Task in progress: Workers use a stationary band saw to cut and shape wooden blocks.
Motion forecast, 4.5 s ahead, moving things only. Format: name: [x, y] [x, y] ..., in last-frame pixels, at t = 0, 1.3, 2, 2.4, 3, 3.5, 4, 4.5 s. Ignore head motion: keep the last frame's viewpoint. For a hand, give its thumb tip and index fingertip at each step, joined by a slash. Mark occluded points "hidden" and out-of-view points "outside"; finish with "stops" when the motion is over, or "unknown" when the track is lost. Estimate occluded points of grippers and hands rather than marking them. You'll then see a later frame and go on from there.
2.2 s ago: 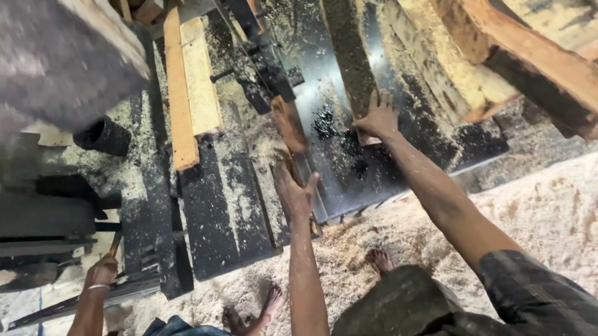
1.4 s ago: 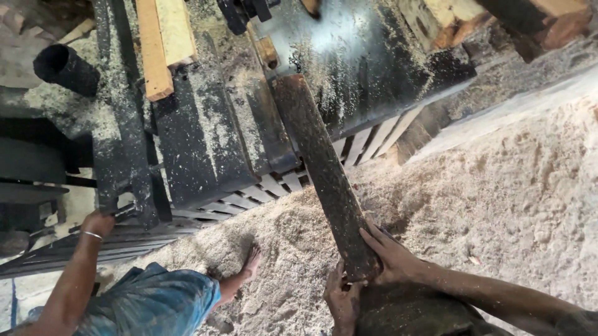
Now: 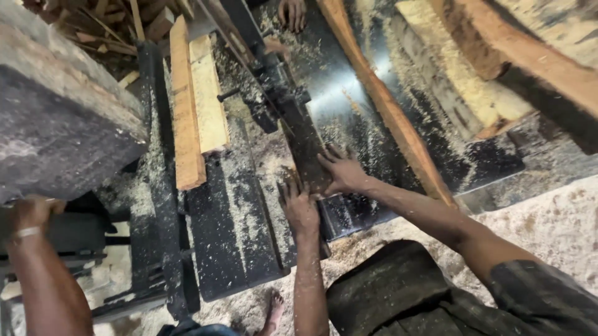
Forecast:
long thin orange wood strip: [385, 103] [365, 293] [389, 267] [352, 164] [316, 56] [316, 56] hidden hidden
curved orange timber piece: [514, 61] [514, 61] [514, 61] [514, 61] [486, 53] [450, 115] [380, 239] [375, 286]
left hand: [313, 192]/[310, 182] outside outside [428, 300]/[390, 260] [408, 277]/[396, 259] [453, 242]/[447, 224] outside [259, 240]/[254, 216]
right hand: [323, 202]/[320, 153] outside [427, 322]/[394, 314] [417, 233]/[405, 219] [497, 92]/[521, 32] [450, 170]/[471, 114] outside/[415, 285] outside

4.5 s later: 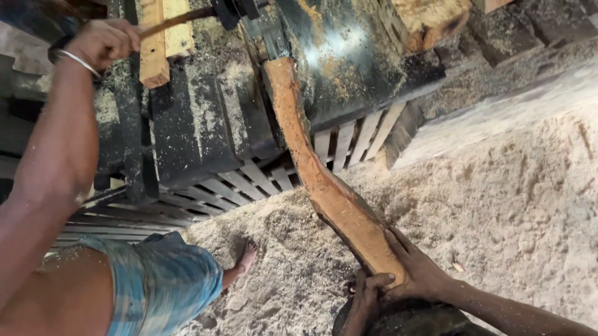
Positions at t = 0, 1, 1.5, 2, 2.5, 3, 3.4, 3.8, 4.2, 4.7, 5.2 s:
curved orange timber piece: [327, 189] [273, 108] [265, 80] [274, 71] [269, 49] [256, 4] outside [291, 66] [305, 178] [292, 168] [244, 92]
left hand: [221, 112]/[220, 96] [146, 58]/[142, 70] [118, 75]/[112, 88] [255, 145]/[260, 151] [334, 143]/[328, 155] [316, 123]/[314, 128] [332, 214]/[326, 211] [342, 193]/[340, 191] [366, 293]/[364, 286] [155, 298]/[166, 302] [349, 218]/[353, 221]
right hand: [386, 301]/[387, 228] [371, 272]/[376, 211] [357, 242]/[367, 184] [345, 202]/[354, 146] [332, 164]/[338, 110] [297, 95]/[309, 48] [313, 49]/[339, 9] [320, 127]/[332, 80] [339, 246]/[349, 187] [330, 233]/[336, 181] [306, 185]/[317, 142]

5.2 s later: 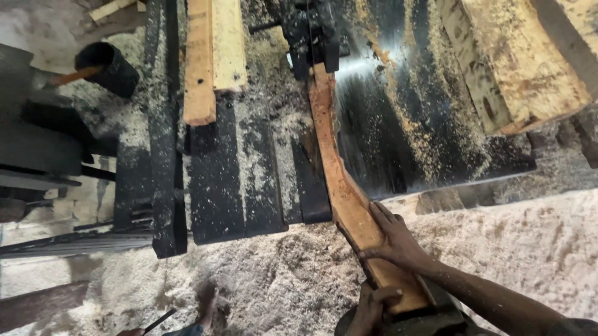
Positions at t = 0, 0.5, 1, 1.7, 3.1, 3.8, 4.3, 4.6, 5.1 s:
curved orange timber piece: [348, 196] [423, 176] [398, 113] outside outside hidden hidden hidden hidden
short wide yellow wood block: [509, 63] [509, 63] [509, 63] [509, 63] [444, 161] [419, 237] [370, 209] [364, 186] [358, 152]
left hand: [395, 292]/[395, 291] [389, 254]/[377, 236] [376, 239]/[351, 220] [343, 186]/[319, 173] [405, 211]/[399, 201] [416, 312]/[392, 282] [348, 273]/[333, 241] [349, 249]/[330, 220] [324, 203]/[318, 182]
right hand: [363, 262]/[374, 205] [388, 245]/[395, 204] [372, 225]/[386, 188] [423, 70]/[460, 40] [478, 213]/[488, 183] [464, 297]/[430, 275] [407, 247]/[410, 219] [398, 219]/[400, 196] [393, 177]/[401, 160]

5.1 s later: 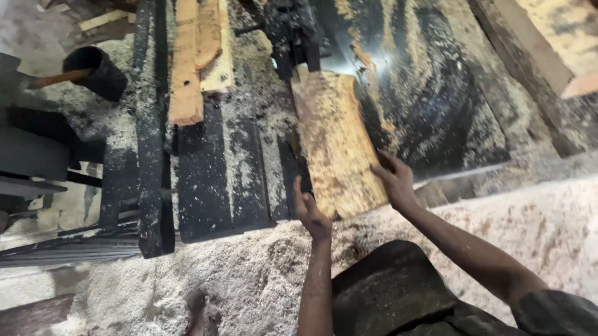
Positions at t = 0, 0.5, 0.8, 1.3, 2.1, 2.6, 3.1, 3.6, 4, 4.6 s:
short wide yellow wood block: [336, 145] [337, 136] [339, 121] [339, 101] [334, 70] [348, 21] [426, 50] stops
long yellow-grey wood slab: hidden hidden outside outside outside outside [504, 5] [483, 168] [402, 270] [343, 182]
left hand: [306, 197]/[301, 178] [291, 190]/[291, 170] [289, 177]/[291, 161] [281, 160]/[284, 144] [268, 118]/[275, 111] [326, 150]/[324, 141] [445, 81]/[418, 77] [373, 215]/[374, 198] outside/[363, 296] [350, 270]/[333, 246]
right hand: [373, 168]/[379, 152] [356, 201]/[374, 170] [355, 190]/[372, 160] [350, 172]/[364, 142] [331, 136]/[348, 104] [331, 102]/[339, 73] [469, 78]/[487, 77] [413, 243]/[437, 194] outside/[430, 286] [390, 288]/[397, 226]

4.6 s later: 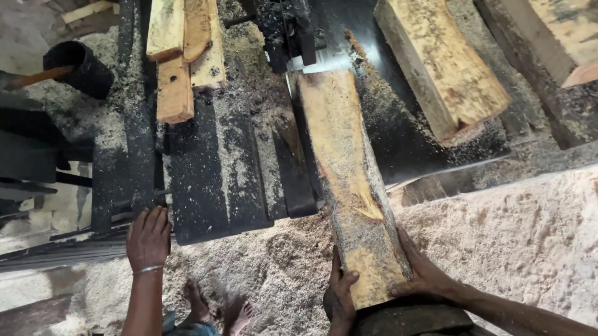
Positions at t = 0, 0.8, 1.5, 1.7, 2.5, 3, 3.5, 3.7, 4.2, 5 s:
long yellow-grey wood slab: [353, 187] [351, 163] [330, 107] [330, 100] [321, 74] outside [340, 34] [357, 90] [378, 259] [346, 195]
left hand: [357, 275]/[337, 249] [342, 205]/[326, 185] [332, 182]/[325, 172] [333, 187]/[326, 178] [328, 154]/[318, 145] [342, 195]/[322, 195] [364, 257]/[351, 246] [352, 227]/[337, 213] outside/[356, 316] [351, 279]/[339, 256]
right hand: [395, 291]/[402, 228] [383, 221]/[391, 169] [366, 183]/[379, 141] [362, 171]/[379, 140] [327, 71]/[340, 50] [343, 23]/[357, 6] [341, 58]/[364, 27] [342, 130]/[364, 83] [389, 318]/[410, 258] [365, 246]/[385, 200]

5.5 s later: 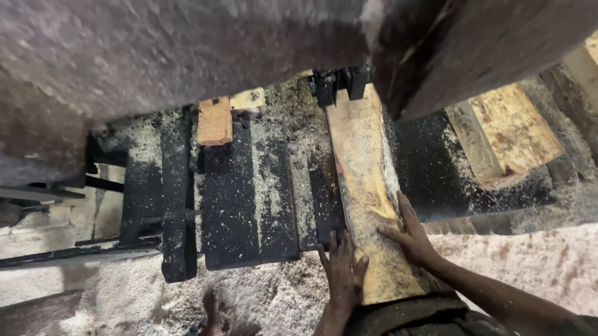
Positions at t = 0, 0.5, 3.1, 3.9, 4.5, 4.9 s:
short wide yellow wood block: [505, 133] [505, 133] [384, 254] [376, 184] [369, 173] [368, 163]
long yellow-grey wood slab: [372, 194] [370, 175] outside stops
left hand: [363, 258]/[346, 236] [352, 233]/[333, 208] unknown
right hand: [380, 231]/[401, 192] [369, 203]/[388, 171] [389, 284]/[407, 235] [374, 211]/[401, 171] [375, 244]/[402, 213] [376, 226]/[399, 199]

